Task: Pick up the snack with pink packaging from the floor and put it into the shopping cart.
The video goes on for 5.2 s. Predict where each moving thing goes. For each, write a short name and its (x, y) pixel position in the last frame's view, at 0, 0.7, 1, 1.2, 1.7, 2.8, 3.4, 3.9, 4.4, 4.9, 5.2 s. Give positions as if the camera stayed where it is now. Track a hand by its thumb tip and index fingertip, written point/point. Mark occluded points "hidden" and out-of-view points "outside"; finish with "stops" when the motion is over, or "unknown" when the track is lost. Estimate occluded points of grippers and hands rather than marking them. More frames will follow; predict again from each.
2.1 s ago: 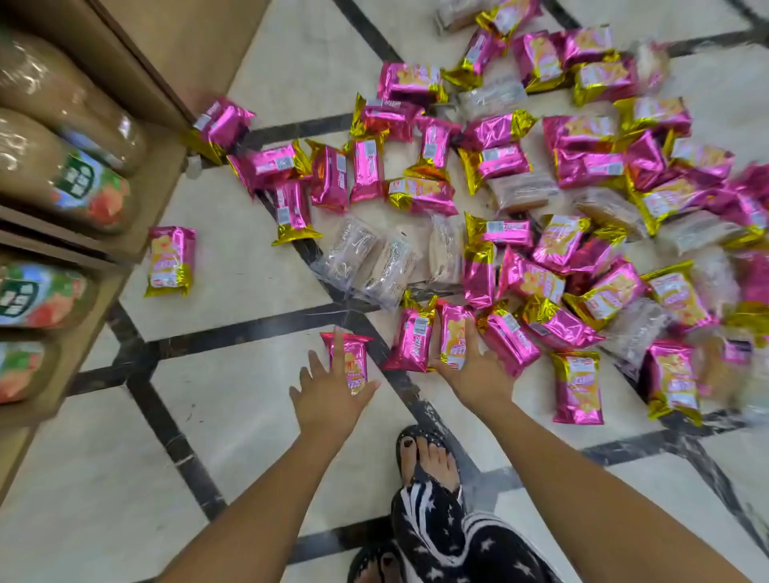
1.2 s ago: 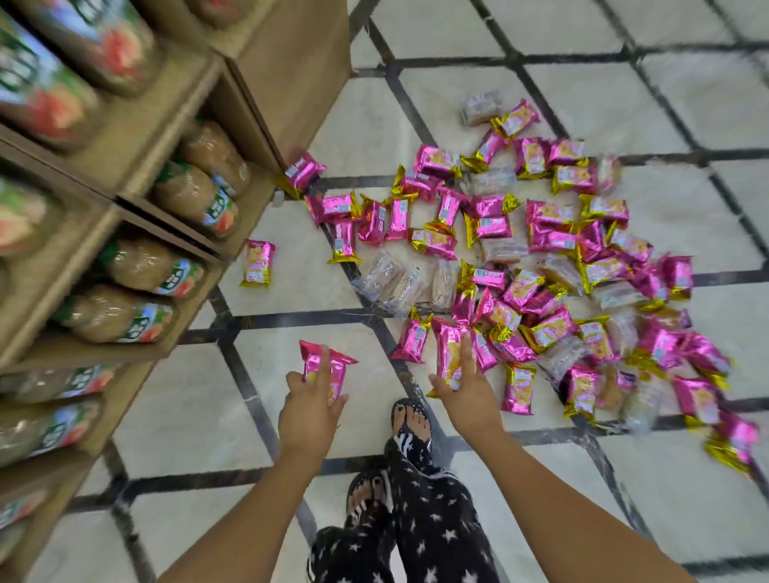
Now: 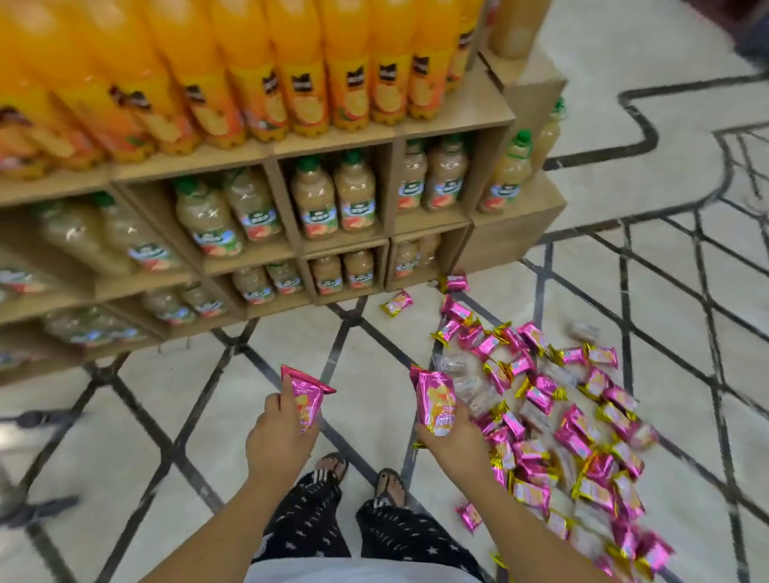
pink and gold snack packet: (305, 400) outside outside outside outside outside outside stops
pink and gold snack packet: (435, 403) (204, 441) (64, 494) outside outside outside outside stops
left hand: (317, 418)/(282, 376) outside outside outside outside outside outside outside (105, 540)/(132, 461) (310, 435)/(325, 378) (406, 430)/(416, 378)
right hand: (417, 425)/(451, 401) (176, 492)/(202, 439) (6, 560)/(37, 495) outside outside outside outside outside outside outside outside

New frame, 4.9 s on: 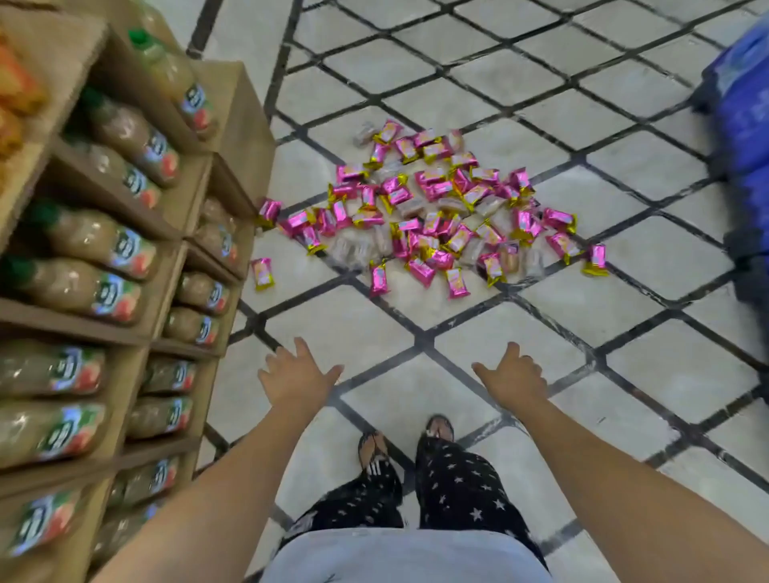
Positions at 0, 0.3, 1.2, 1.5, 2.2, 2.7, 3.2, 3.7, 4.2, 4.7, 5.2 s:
pink and gold snack packet: (379, 278) (379, 278) (379, 278) (378, 275) (388, 217) (357, 204) (322, 361) outside outside outside outside
pink and gold snack packet: (455, 281) (455, 281) (455, 281) (451, 285) (442, 230) (427, 201) (379, 263) (256, 501) outside outside outside
left hand: (339, 361)/(294, 334) (371, 282)/(333, 257) (391, 278)/(369, 279) (384, 277)/(368, 279) (399, 221)/(377, 222) (371, 210)/(341, 219) (336, 346)/(311, 381) outside outside outside outside
right hand: (475, 363)/(510, 351) (488, 287)/(521, 280) (445, 277)/(466, 279) (444, 285)/(459, 289) (433, 230)/(450, 234) (416, 204)/(435, 205) (375, 274)/(387, 260) (261, 520)/(264, 479) outside outside outside

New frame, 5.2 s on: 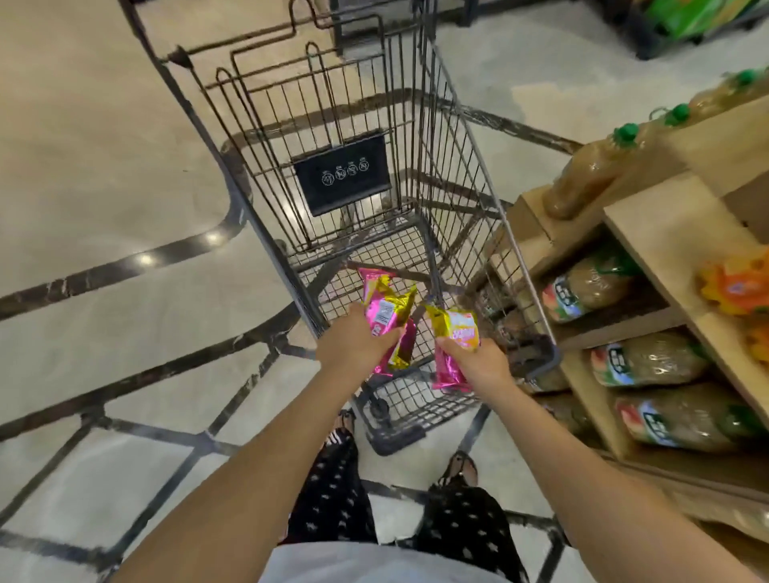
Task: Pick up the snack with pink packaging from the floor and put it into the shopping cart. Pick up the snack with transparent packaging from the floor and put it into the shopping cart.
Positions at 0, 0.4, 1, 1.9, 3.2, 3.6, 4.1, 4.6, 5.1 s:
pink and gold snack packet: (387, 317) (402, 323) (421, 330) stops
pink and gold snack packet: (455, 343) (449, 356) (438, 355) stops
left hand: (405, 324)/(364, 318) (390, 312)/(373, 302) (534, 512)/(527, 459) outside outside outside outside outside outside
right hand: (438, 337)/(455, 351) (436, 340)/(458, 360) (560, 554)/(597, 571) outside outside outside outside outside outside

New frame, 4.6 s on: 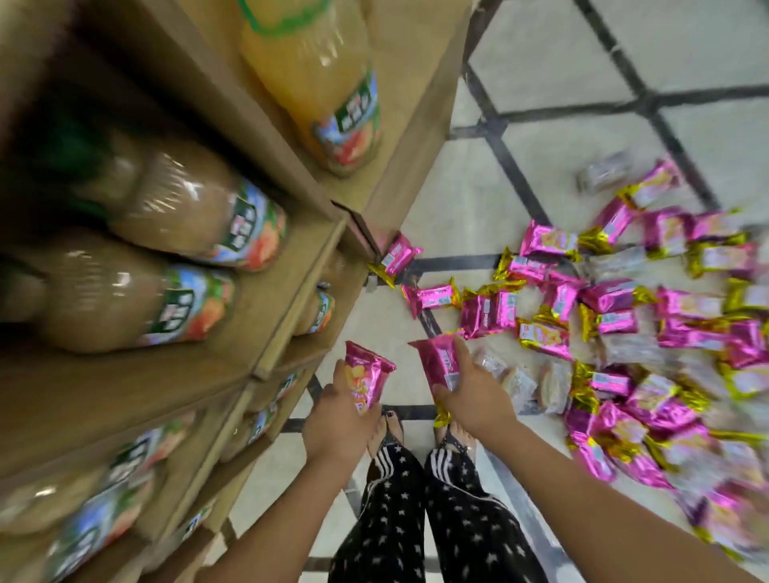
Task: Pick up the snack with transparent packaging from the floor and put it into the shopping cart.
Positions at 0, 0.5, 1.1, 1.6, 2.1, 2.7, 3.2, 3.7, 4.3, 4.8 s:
pink and gold snack packet: (364, 376) outside outside hidden hidden hidden outside hidden hidden hidden
pink and gold snack packet: (440, 370) (423, 582) outside outside hidden hidden outside hidden hidden hidden
left hand: (376, 395)/(335, 351) outside outside unknown
right hand: (437, 383)/(461, 332) outside/(429, 449) outside outside unknown

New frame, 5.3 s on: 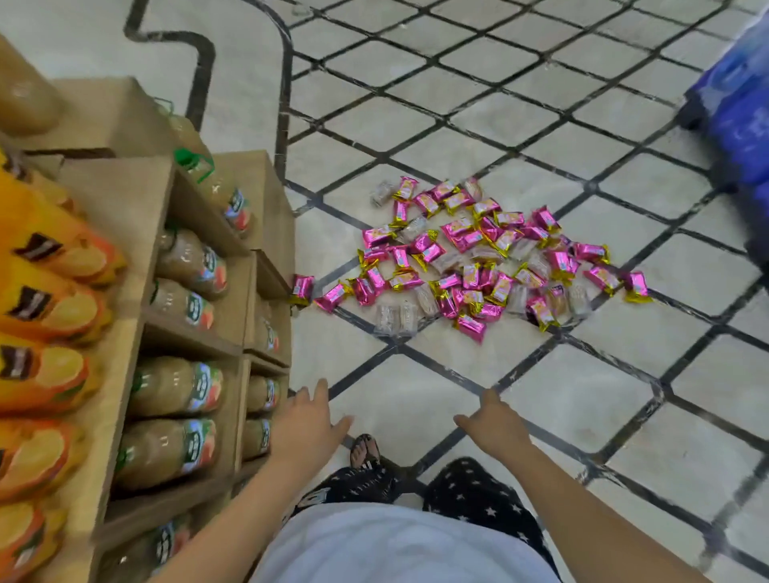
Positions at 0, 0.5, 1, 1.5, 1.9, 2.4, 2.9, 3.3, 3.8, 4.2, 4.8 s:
transparent snack packet: (387, 317) (387, 317) (387, 317) (387, 317) (385, 316) (380, 309) (376, 323) (364, 284) (324, 245) (344, 346) outside
transparent snack packet: (408, 315) (408, 315) (408, 315) (408, 315) (407, 318) (413, 306) (423, 325) (419, 287) (394, 238) (405, 266) (374, 496)
left hand: (352, 409)/(322, 374) (395, 308)/(364, 292) (376, 272)/(348, 274) (382, 308)/(361, 307) (390, 314)/(380, 313) (388, 308)/(374, 308) (384, 320)/(370, 319) (372, 275)/(360, 273) (337, 219)/(316, 220) (364, 311)/(338, 332) outside
right hand: (455, 414)/(484, 391) (495, 314)/(515, 313) (464, 268)/(482, 265) (409, 303)/(427, 306) (401, 310)/(417, 312) (406, 295)/(419, 300) (417, 312)/(428, 316) (409, 269)/(424, 273) (378, 214)/(394, 222) (396, 252)/(397, 242) (370, 549)/(367, 513)

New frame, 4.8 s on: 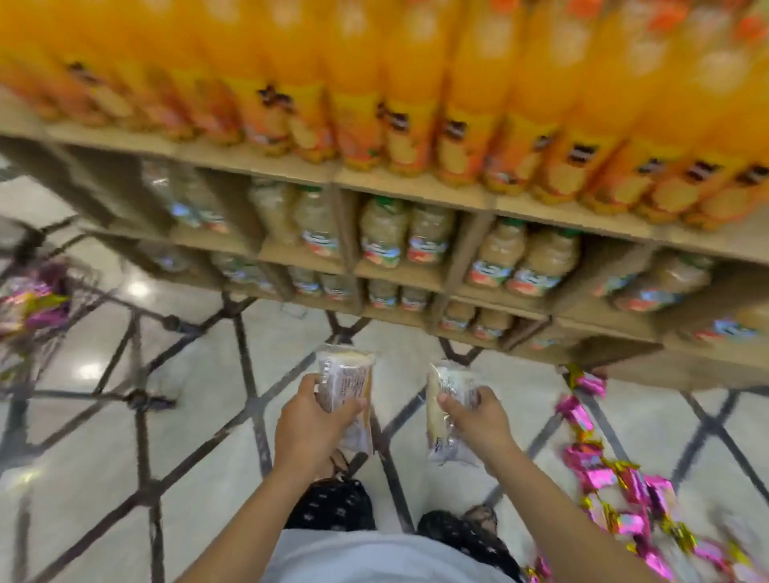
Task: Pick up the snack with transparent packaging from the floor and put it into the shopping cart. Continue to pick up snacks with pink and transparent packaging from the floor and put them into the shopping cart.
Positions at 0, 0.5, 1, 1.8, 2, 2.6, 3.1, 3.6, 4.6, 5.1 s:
transparent snack packet: (345, 391) (152, 400) (90, 353) outside outside outside outside hidden hidden hidden
transparent snack packet: (453, 409) (237, 343) (167, 268) outside (9, 271) outside outside hidden hidden hidden
left hand: (362, 396)/(335, 381) (113, 390)/(82, 397) (29, 304)/outside outside outside outside (84, 280)/(87, 252) (242, 368)/(262, 329) (579, 528)/(615, 496) outside/(722, 557)
right hand: (440, 395)/(460, 399) (180, 334)/(215, 321) (103, 247)/(126, 241) outside outside outside (166, 296)/(207, 272) (306, 473)/(352, 494) outside outside

